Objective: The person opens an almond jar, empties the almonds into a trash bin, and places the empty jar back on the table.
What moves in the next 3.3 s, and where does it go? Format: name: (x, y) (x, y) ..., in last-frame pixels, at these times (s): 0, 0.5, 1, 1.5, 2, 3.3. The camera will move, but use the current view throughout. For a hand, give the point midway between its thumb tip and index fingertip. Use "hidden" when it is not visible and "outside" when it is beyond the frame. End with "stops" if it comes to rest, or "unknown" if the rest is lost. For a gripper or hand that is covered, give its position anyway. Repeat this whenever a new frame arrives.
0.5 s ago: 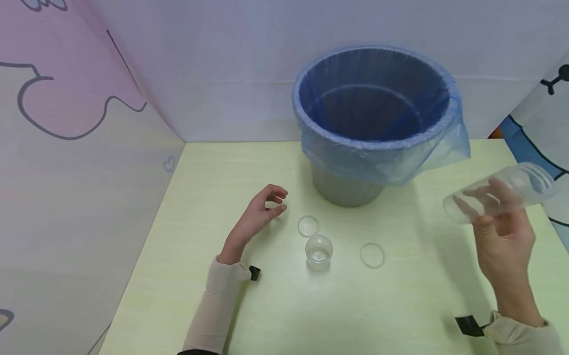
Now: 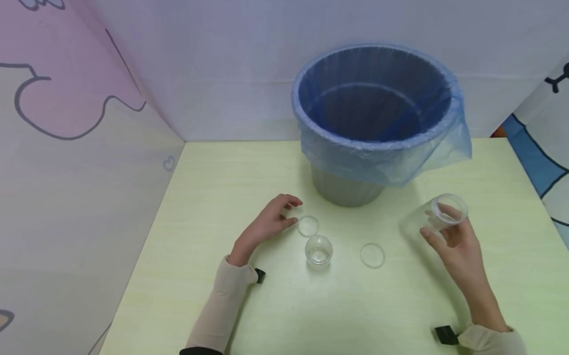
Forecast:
tall clear plastic jar: (439, 219) (412, 226) (412, 226) (412, 226) (407, 227) hidden
small clear round lid: (309, 226) (309, 226) (308, 225) (308, 225) (306, 212) hidden
left hand: (298, 212) (305, 218) (311, 225) (311, 227) (309, 213) unknown
right hand: (428, 219) (407, 227) stops

